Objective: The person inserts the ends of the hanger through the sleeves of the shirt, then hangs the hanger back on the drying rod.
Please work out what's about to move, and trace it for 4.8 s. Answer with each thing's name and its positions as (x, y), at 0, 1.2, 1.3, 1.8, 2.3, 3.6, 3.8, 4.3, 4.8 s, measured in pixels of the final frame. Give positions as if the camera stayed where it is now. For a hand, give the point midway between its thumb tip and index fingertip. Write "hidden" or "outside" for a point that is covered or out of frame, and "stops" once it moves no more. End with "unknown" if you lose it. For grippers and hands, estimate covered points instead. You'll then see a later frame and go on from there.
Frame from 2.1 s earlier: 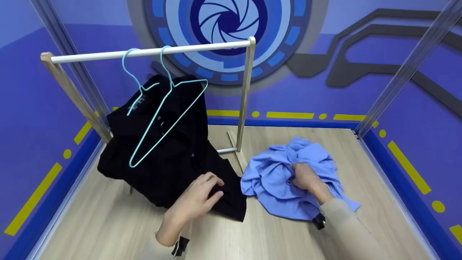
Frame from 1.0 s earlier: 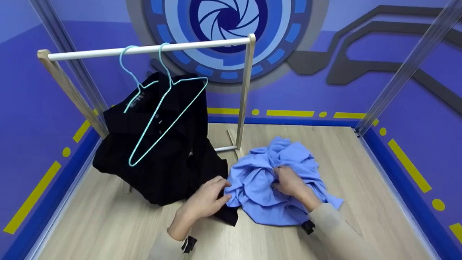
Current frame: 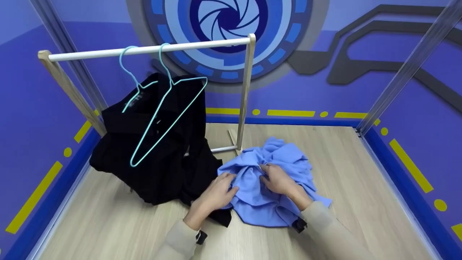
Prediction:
left hand: (239, 183) (241, 178) (241, 178) (239, 174) (236, 167) (227, 159) stops
right hand: (261, 174) (262, 174) (262, 174) (269, 171) (283, 167) (288, 183) (285, 185) (278, 186) (278, 189)

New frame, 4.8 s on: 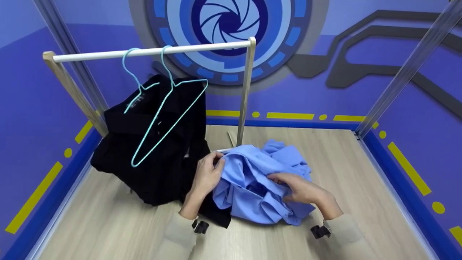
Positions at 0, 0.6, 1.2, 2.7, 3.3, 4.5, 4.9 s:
left hand: (227, 161) (225, 163) (230, 166) (231, 156) (229, 152) (224, 160) (213, 176)
right hand: (277, 190) (280, 186) (290, 171) (289, 158) (288, 153) (296, 148) (297, 146)

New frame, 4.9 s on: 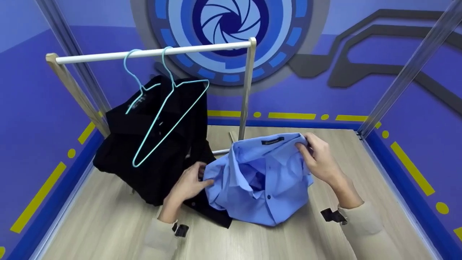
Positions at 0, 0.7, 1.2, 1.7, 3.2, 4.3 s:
light blue shirt: (260, 180) (257, 178) (250, 179) (255, 180) (249, 180) (248, 185)
left hand: (214, 177) (200, 163) (193, 151) (207, 167) (188, 154) (236, 178)
right hand: (298, 146) (298, 147) (299, 146) (308, 138) (305, 141) (292, 151)

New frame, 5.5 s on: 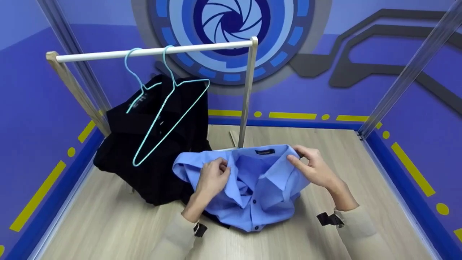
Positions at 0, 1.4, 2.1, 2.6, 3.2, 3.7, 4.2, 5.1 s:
left hand: (232, 169) (218, 148) (214, 149) (213, 153) (210, 154) (204, 148) (179, 135) (156, 134)
right hand: (290, 159) (295, 156) (289, 170) (292, 158) stops

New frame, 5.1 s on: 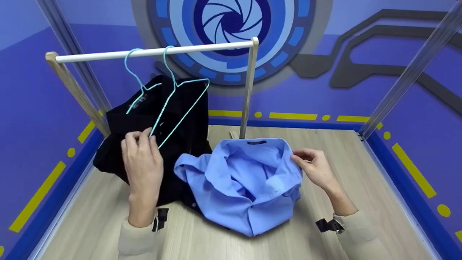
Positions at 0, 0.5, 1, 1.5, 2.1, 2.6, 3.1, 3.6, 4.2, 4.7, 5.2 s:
turquoise wire hanger: (174, 108) (174, 108) (174, 107) (173, 106) (172, 105) (173, 105) (178, 113) (182, 121) (189, 130) (200, 141) (212, 150)
left hand: (156, 135) (156, 135) (155, 135) (154, 135) (151, 137) (149, 139) (146, 145) (143, 151) (144, 157) (152, 160) (164, 165)

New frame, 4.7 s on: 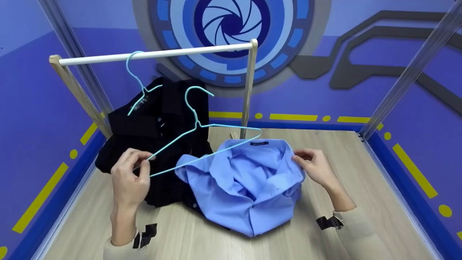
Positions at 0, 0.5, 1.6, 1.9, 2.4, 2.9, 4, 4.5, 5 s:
turquoise wire hanger: (201, 142) (213, 151) (235, 160) (241, 161) (250, 161) (255, 161) (260, 160) (262, 161) (266, 164)
left hand: (154, 161) (165, 165) (188, 168) (195, 168) (204, 169) (212, 168) (218, 168) stops
right hand: (295, 158) (294, 157) (288, 158) (287, 158) (282, 160) (280, 161) (276, 162) (277, 160) (280, 156)

